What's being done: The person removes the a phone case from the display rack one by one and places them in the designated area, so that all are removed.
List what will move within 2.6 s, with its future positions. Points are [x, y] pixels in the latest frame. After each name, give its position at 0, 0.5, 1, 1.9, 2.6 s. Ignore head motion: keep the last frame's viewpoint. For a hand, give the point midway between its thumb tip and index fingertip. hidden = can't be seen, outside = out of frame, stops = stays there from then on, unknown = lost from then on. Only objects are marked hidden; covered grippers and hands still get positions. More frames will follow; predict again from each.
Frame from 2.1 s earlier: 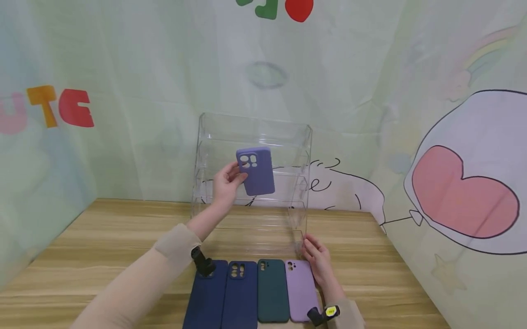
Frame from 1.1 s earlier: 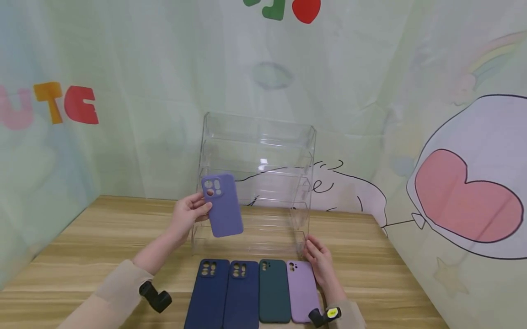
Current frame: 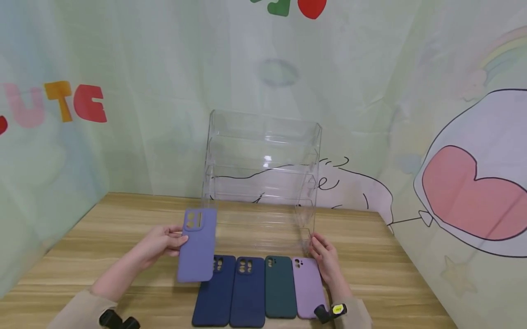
lavender blue phone case: [198, 245] [185, 269] [180, 281] [181, 285] [181, 287]
left hand: [179, 232] [173, 253] [169, 265] stops

